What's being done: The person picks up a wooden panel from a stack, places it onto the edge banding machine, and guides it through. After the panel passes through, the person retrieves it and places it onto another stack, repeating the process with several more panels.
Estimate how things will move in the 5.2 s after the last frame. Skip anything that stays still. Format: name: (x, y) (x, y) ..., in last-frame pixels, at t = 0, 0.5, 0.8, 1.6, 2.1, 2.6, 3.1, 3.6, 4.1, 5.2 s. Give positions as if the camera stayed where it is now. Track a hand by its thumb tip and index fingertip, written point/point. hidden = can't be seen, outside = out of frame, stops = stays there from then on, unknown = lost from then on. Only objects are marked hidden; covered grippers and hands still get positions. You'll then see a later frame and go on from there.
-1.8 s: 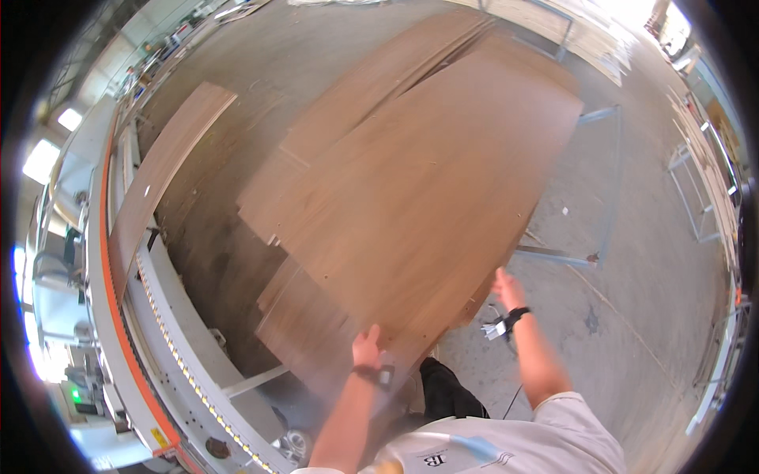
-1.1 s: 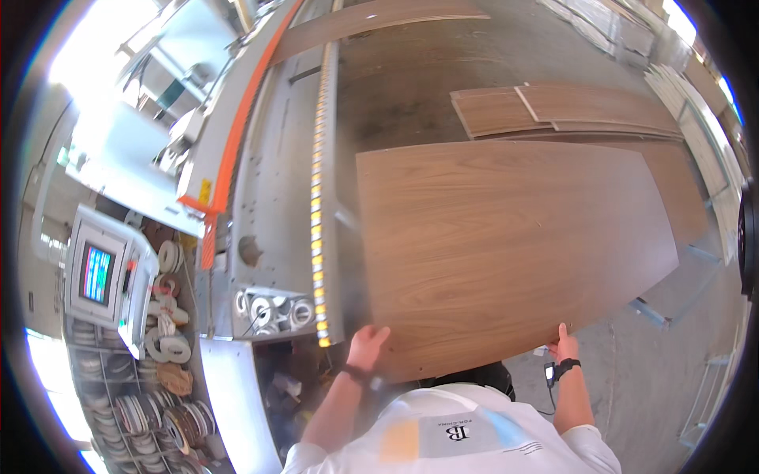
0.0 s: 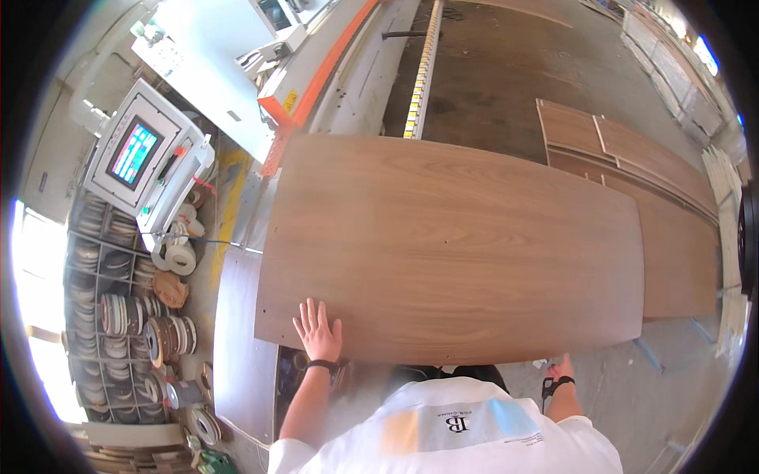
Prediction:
wide brown wood-grain panel: (451, 246) (448, 242) (440, 246) (416, 237) (410, 216) (413, 178) (455, 152) (501, 19) stops
left hand: (337, 318)/(321, 300) (336, 316)/(319, 298) (327, 318)/(312, 300) (293, 292)/(280, 276) (298, 273)/(284, 259) (307, 229)/(294, 217) (322, 188)/(310, 178) (361, 215)/(359, 198) (455, 322)/(455, 316) (511, 290)/(507, 291)
right hand: (568, 348)/(556, 356) (580, 338)/(571, 335) (593, 344)/(578, 343) (565, 352)/(555, 355) (575, 325)/(562, 329) (572, 281)/(563, 285) (545, 282)/(543, 283) (521, 396)/(515, 397) (526, 395)/(518, 396) (575, 380)/(568, 384)

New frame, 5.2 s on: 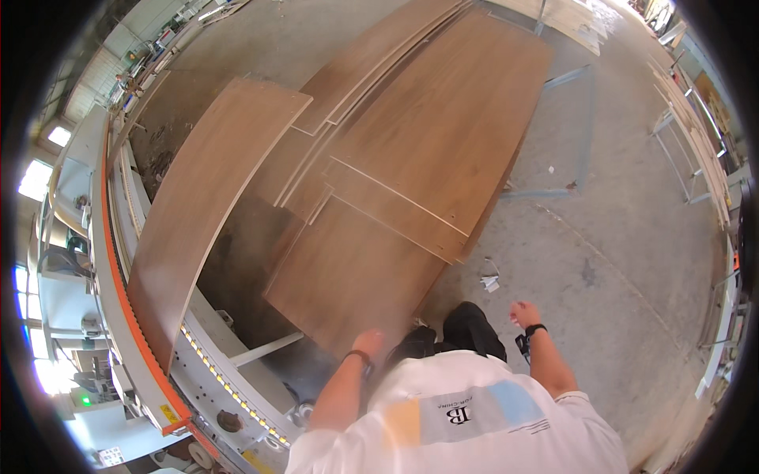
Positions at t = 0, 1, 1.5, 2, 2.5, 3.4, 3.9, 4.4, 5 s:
wide brown wood-grain panel: (441, 130) (448, 100) (458, 99) (443, 98) (388, 159) (328, 380) (282, 451) (288, 426) (298, 410)
left hand: (377, 336)/(377, 337) (409, 279)/(408, 280) (434, 222)/(436, 231) (406, 230)/(407, 236) (339, 308)/(342, 312) (331, 447)/(337, 447) outside outside outside
right hand: (508, 300)/(507, 306) (465, 241)/(473, 239) (488, 230)/(479, 250) (477, 226)/(479, 240) (466, 233)/(472, 245) (463, 309)/(466, 321) (407, 405)/(413, 405) (440, 347)/(449, 346) (457, 294)/(450, 298)

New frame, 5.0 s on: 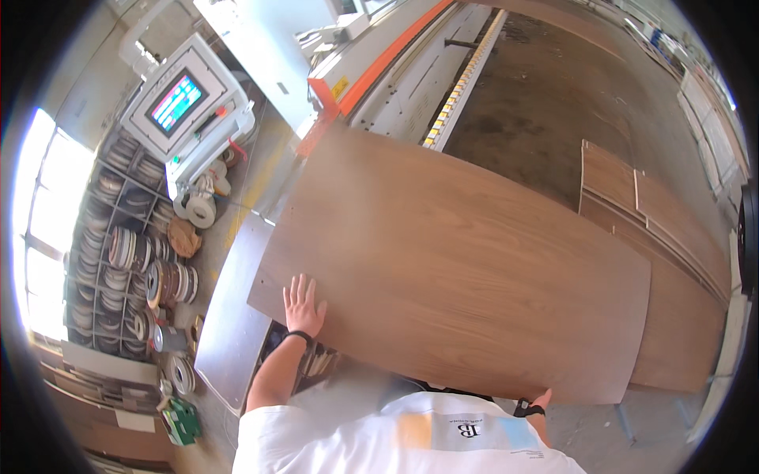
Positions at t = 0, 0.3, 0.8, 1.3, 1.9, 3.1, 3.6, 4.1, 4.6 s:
wide brown wood-grain panel: (451, 267) (448, 263) (422, 252) (414, 242) (437, 202) (556, 58) stops
brown wood-grain panel: (678, 332) (678, 332) (678, 332) (678, 332) (678, 332) (678, 332) (678, 332) (678, 332) (696, 327)
left hand: (323, 298)/(312, 277) (318, 295)/(309, 275) (302, 277)/(296, 258) (297, 266)/(291, 248) (321, 219)/(315, 203) (391, 312)/(393, 310) (480, 333)/(478, 331) (532, 341)/(530, 341) (560, 362)/(555, 361)
right hand: (553, 383)/(542, 377) (562, 398)/(551, 391) (552, 401)/(540, 397) (548, 390)/(534, 386) (568, 342)/(551, 345) (498, 418)/(490, 421) (514, 440)/(504, 441) (484, 460)/(477, 459) (470, 462)/(462, 460)

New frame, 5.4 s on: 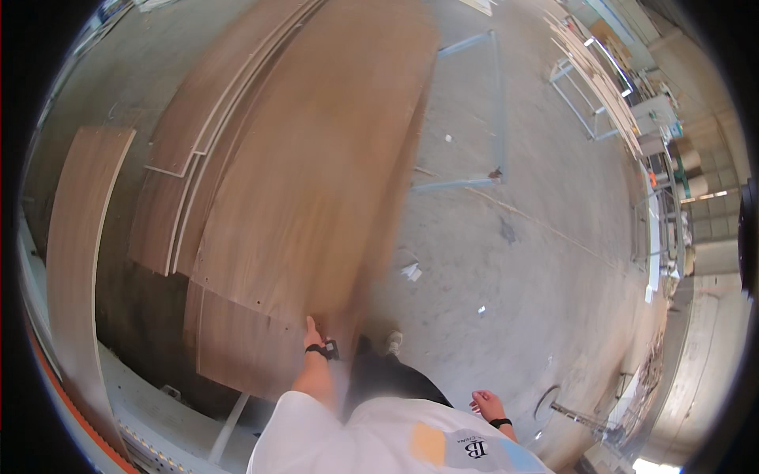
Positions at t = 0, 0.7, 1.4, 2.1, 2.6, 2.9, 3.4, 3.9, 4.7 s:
brown wood-grain panel: (326, 160) (298, 327) outside outside (291, 473) (295, 470) (290, 458) (276, 473) (251, 449)
left hand: (305, 313)/(317, 320) (295, 418)/(308, 422) outside outside outside outside outside outside outside
right hand: (472, 391)/(472, 392) (404, 261)/(402, 266) (379, 372)/(384, 376) (389, 405)/(404, 398) (387, 303)/(381, 309) (377, 306)/(373, 314) (401, 288)/(399, 290) (378, 350)/(378, 350) (336, 339)/(345, 341)

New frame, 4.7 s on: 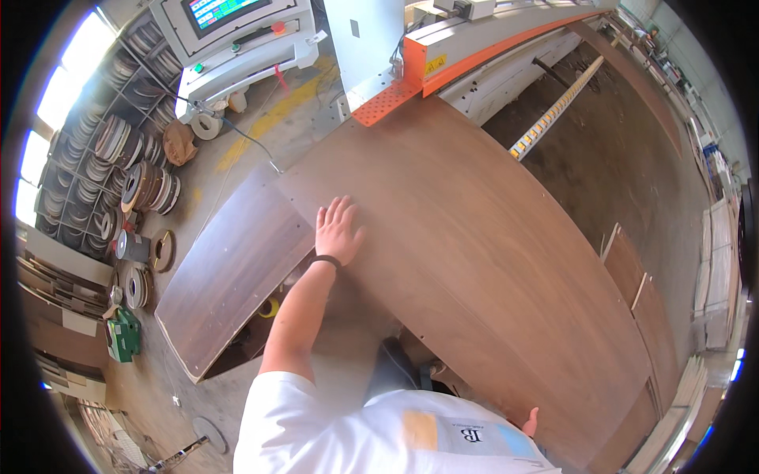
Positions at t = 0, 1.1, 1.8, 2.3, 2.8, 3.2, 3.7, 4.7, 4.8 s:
brown wood-grain panel: (486, 255) (651, 105) stops
brown wood-grain panel: (637, 447) (637, 447) (637, 447) (637, 447) (636, 449) (637, 438) (655, 442) outside (621, 472)
left hand: (363, 223)/(355, 202) (406, 219)/(407, 209) (434, 342)/(434, 341) (494, 384)/(491, 380) (515, 379)/(517, 377) (537, 382)/(527, 379) (556, 376)/(548, 376) (456, 343)/(448, 335) (438, 331)/(430, 324)
right hand: (538, 404)/(523, 403) (494, 415)/(491, 420) (455, 453)/(449, 452) outside outside (391, 473)/(380, 469) outside/(413, 473) (530, 438)/(519, 436) (523, 435)/(511, 433)

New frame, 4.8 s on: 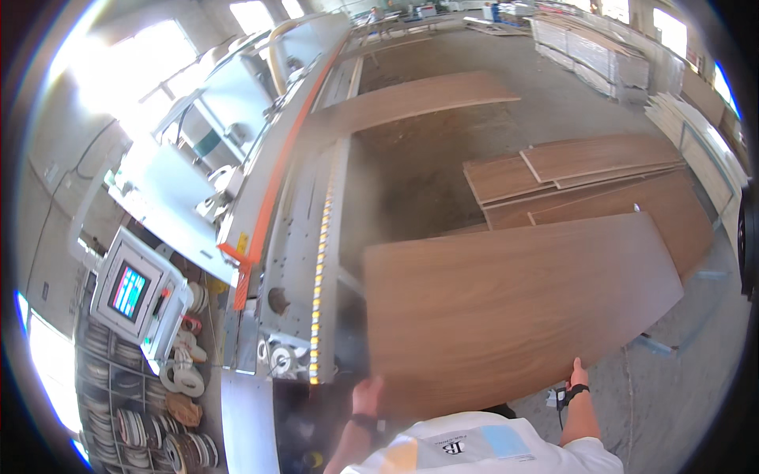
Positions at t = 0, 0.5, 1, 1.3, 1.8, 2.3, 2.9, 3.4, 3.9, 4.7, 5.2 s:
brown wood-grain panel: (528, 306) (394, 331) (393, 329) (418, 328) (422, 315) (398, 329) (362, 327) (358, 318) (363, 289) (409, 236) (409, 236)
left hand: (378, 375)/(377, 376) (276, 371)/(278, 380) (283, 379)/(267, 370) (316, 390)/(298, 377) (320, 388)/(296, 377) (315, 389)/(294, 378) (282, 379)/(268, 370) (278, 373)/(266, 365) (280, 339)/(268, 332) (329, 346)/(313, 327) (325, 350)/(328, 353)
right hand: (578, 354)/(570, 364) (472, 392)/(467, 398) (499, 390)/(498, 398) (540, 372)/(536, 378) (562, 354)/(550, 356) (582, 358)/(570, 361) (557, 359)/(545, 366) (553, 341)/(541, 354) (539, 311)/(530, 325) (507, 399)/(513, 404) (505, 419)/(503, 425)

